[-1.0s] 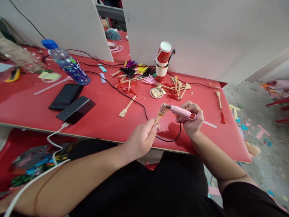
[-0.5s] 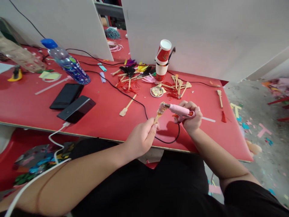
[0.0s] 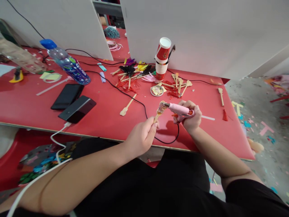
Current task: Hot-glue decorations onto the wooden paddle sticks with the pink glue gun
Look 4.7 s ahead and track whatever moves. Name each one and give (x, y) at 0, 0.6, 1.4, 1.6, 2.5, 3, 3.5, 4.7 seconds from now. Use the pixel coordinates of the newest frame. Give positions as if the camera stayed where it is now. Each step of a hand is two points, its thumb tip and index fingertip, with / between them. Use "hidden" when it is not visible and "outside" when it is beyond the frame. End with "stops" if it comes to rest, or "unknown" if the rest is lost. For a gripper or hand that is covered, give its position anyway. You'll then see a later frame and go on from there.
pink hot glue gun: (180, 109) (180, 110) (181, 105) (181, 103) (156, 96) stops
decorated wooden paddle stick: (157, 115) (157, 115) (154, 105) (148, 102) (145, 104) (147, 106) stops
translucent glue stick: (206, 118) (206, 117) (204, 110) (204, 111) (174, 103) stops
left hand: (156, 124)/(156, 129) (155, 124)/(156, 129) (156, 112)/(153, 118) (156, 110)/(149, 115) (162, 113)/(149, 113) (163, 113)/(149, 115) (161, 112)/(148, 114) (162, 114)/(148, 117)
right hand: (196, 104)/(184, 114) (196, 104)/(183, 114) (200, 95)/(185, 107) (199, 95)/(184, 106) (173, 106)/(176, 106) (176, 104)/(174, 110) (174, 104)/(176, 104) (180, 102)/(178, 108)

